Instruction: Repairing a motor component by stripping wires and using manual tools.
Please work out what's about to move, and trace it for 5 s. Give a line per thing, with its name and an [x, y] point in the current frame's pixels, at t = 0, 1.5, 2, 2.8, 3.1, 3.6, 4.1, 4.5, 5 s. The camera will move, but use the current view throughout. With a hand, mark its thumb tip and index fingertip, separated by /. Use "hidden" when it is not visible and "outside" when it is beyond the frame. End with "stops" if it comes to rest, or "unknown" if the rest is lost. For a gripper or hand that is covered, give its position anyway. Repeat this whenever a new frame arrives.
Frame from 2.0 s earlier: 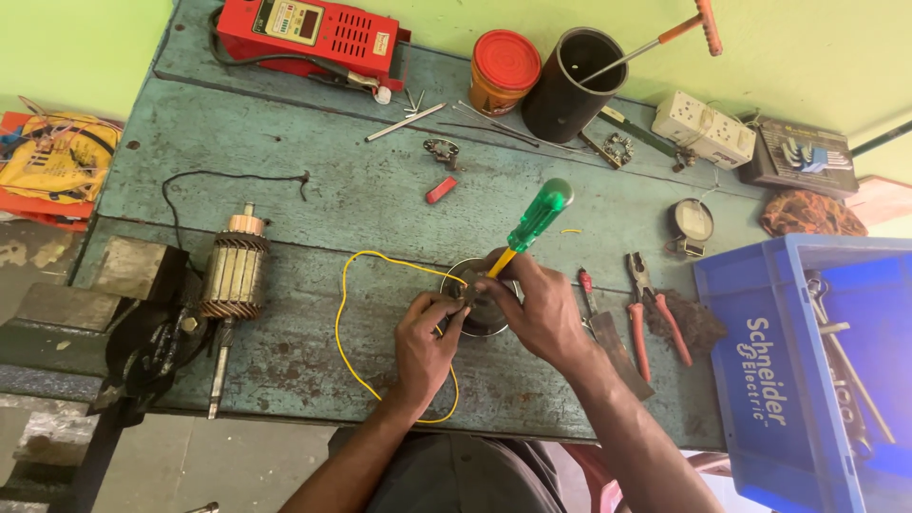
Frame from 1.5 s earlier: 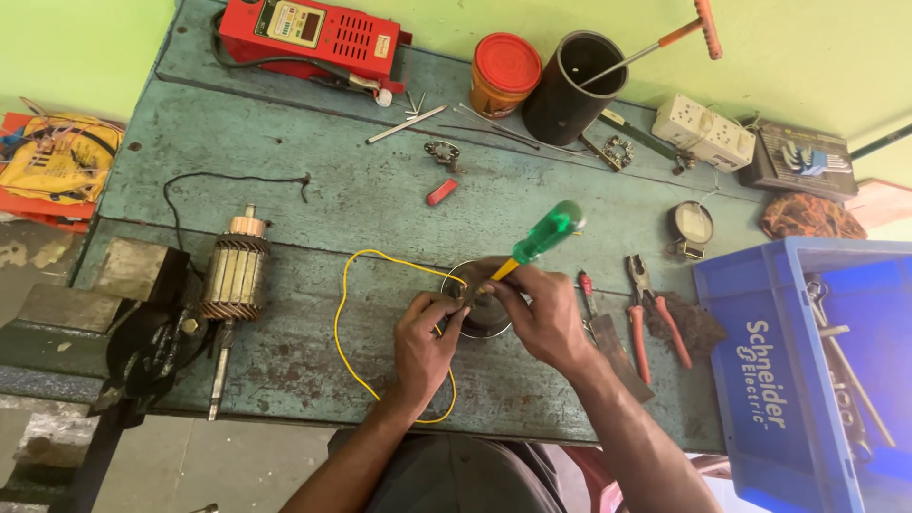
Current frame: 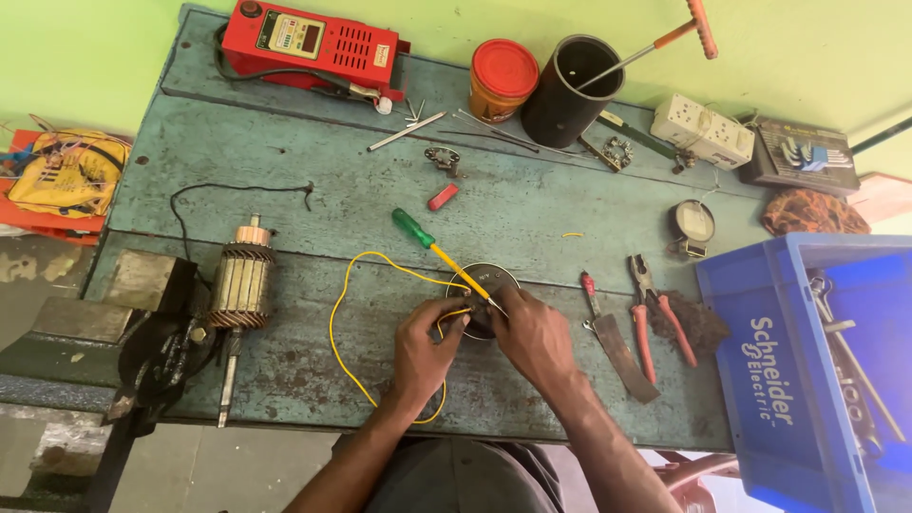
green-handled screwdriver with yellow shaft: [447, 261] [565, 347] stops
red-handled pliers: [651, 308] [651, 308] [658, 303] [513, 409] [469, 409] stops
yellow wire loop: [336, 351] [374, 358] [390, 377] [390, 378] [379, 378] [390, 395] [411, 422] stops
left hand: [465, 319]/[463, 302] [467, 344]/[463, 330] [472, 348]/[481, 340] [489, 404]/[466, 408] [477, 413]/[453, 416] [486, 424]/[462, 423] [462, 329]/[501, 273] [477, 336]/[518, 299] [484, 330]/[517, 302]
right hand: [491, 309]/[502, 303] [582, 348]/[601, 325] [645, 319]/[671, 297] [523, 430]/[495, 403] [487, 429]/[457, 404] [492, 423]/[459, 397] [487, 422]/[454, 400] [491, 420]/[464, 405] [493, 423]/[466, 411]

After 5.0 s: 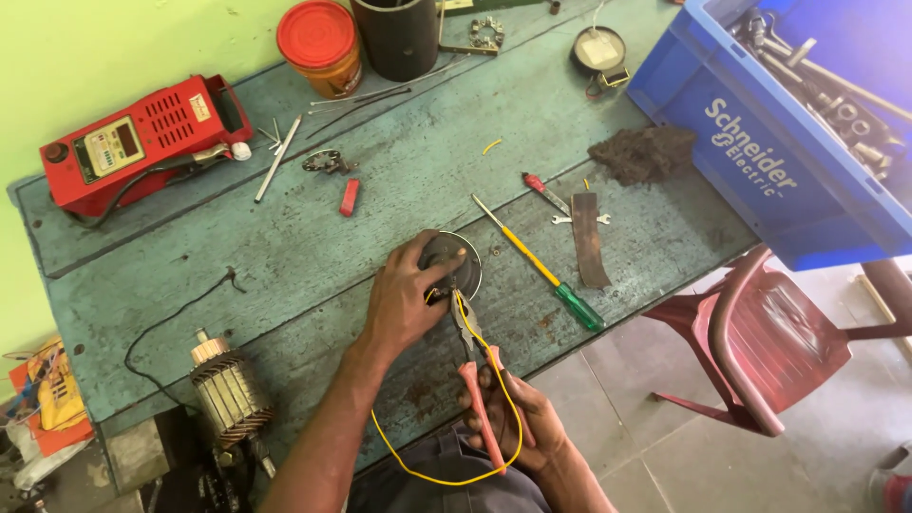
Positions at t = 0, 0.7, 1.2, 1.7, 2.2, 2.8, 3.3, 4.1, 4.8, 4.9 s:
red-handled pliers: [480, 369] [481, 371] [490, 367] [517, 371] [485, 385] [483, 370] [488, 374] [496, 364] [596, 292] [610, 271]
yellow wire loop: [398, 460] [398, 460] [388, 485] [371, 464] stops
left hand: [453, 302]/[464, 259] [455, 303]/[466, 259] [457, 308]/[466, 262] [459, 308]/[460, 260] [469, 326]/[459, 257] [472, 331]/[457, 258] [443, 340]/[463, 262] [444, 317]/[461, 261] [461, 308]/[457, 267] [459, 311]/[446, 259]
right hand: [510, 374]/[482, 379] [512, 374]/[472, 374] [487, 388]/[478, 369] [512, 394]/[510, 367] [513, 383]/[472, 379] [514, 373]/[479, 371] [515, 375]/[493, 383] [499, 397]/[499, 358] [589, 327]/[603, 294] [603, 303]/[615, 268]

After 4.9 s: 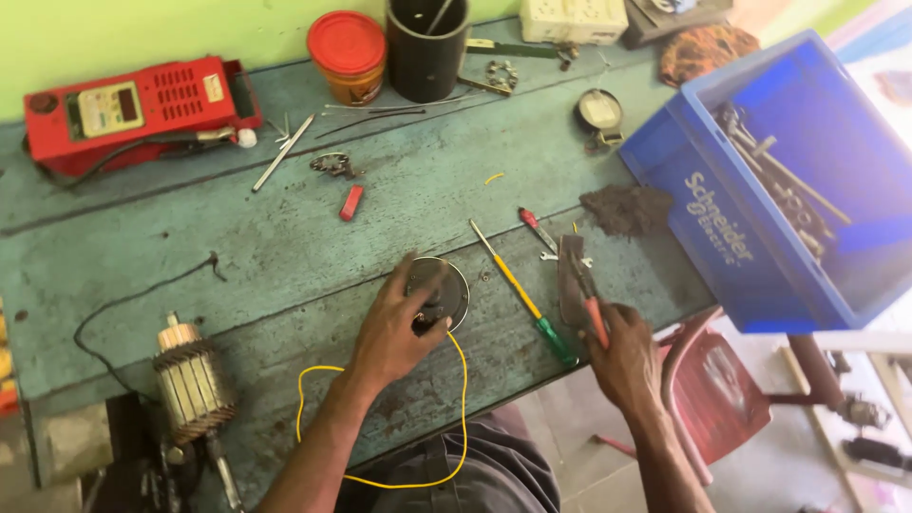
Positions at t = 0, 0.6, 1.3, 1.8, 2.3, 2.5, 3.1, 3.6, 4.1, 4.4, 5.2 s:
green-handled screwdriver with yellow shaft: [522, 292] [522, 292] [568, 347] [564, 380] [563, 381] [570, 378] [574, 359] [571, 361] [578, 351] [562, 344] [569, 351]
red-handled pliers: [593, 306] [606, 283] stops
yellow wire loop: [348, 477] [348, 477] [348, 470] [321, 442] [315, 433] [313, 433] [309, 439] stops
left hand: [450, 323]/[446, 270] [459, 322]/[377, 273] [483, 322]/[421, 261] [483, 326]/[431, 265] [485, 324]/[431, 271] [484, 325]/[430, 276] [489, 328]/[429, 282] [489, 324]/[429, 286] [487, 319]/[424, 283] stops
right hand: [582, 336]/[597, 304] [548, 342]/[559, 307] [624, 388]/[615, 349] [625, 433]/[615, 395] [632, 443]/[615, 401] [655, 451]/[626, 397] [648, 404]/[643, 378] [647, 392]/[649, 381] [658, 377]/[657, 366] [653, 402]/[628, 358] [672, 408]/[644, 354]

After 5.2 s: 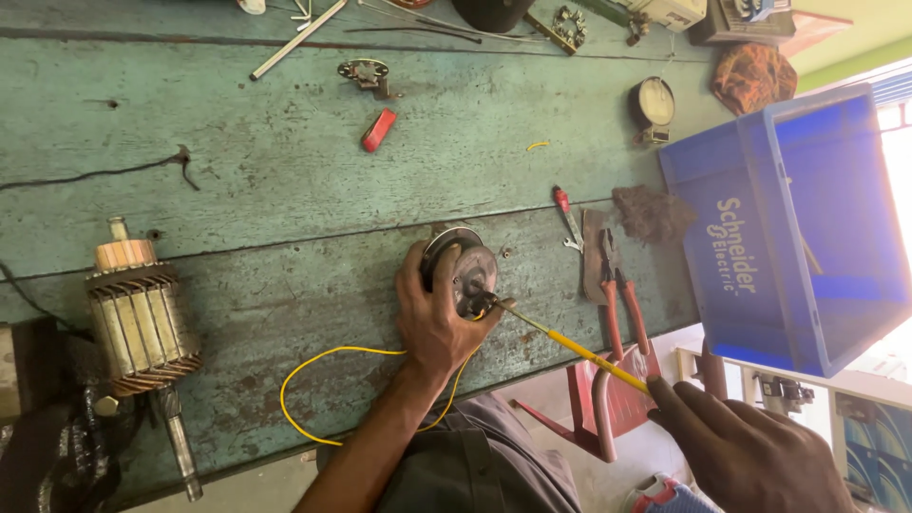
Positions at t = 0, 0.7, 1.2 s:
right hand: [680, 434]/[666, 377] [668, 413]/[672, 397] [669, 421]/[676, 399]

